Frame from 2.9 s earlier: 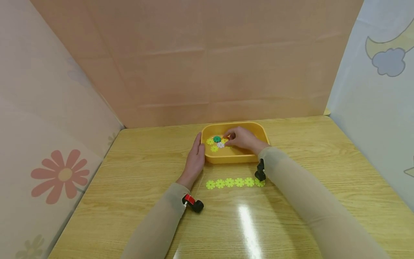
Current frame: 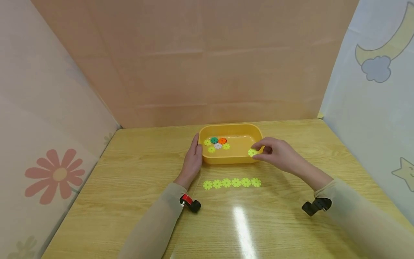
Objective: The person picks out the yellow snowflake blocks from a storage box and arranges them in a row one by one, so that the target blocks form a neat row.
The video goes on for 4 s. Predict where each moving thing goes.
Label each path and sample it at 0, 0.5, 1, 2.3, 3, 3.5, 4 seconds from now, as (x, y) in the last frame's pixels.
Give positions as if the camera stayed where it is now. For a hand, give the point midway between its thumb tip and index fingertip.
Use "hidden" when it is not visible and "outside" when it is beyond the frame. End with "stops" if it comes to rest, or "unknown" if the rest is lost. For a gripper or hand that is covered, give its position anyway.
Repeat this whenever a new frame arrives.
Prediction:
yellow snowflake block: (252, 153) (260, 163) (264, 173) (266, 181) stops
right hand: (257, 156) (265, 167) (269, 176) (269, 183) (268, 163) (245, 148) (233, 142)

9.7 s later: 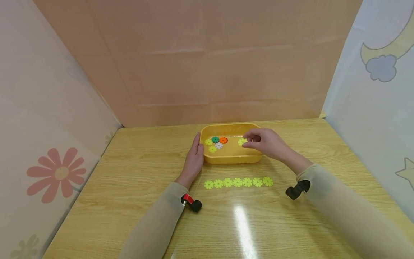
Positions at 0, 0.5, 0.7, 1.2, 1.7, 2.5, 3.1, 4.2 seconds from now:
yellow snowflake block: (243, 142) (253, 148) (258, 151) (267, 160) (275, 170) (279, 180) stops
right hand: (247, 144) (259, 151) (263, 153) (273, 163) (281, 173) (285, 182) (283, 183) (281, 166)

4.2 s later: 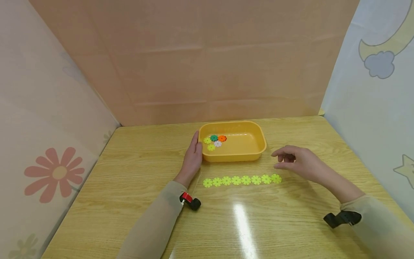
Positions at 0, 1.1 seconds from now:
right hand: (279, 164) (229, 139)

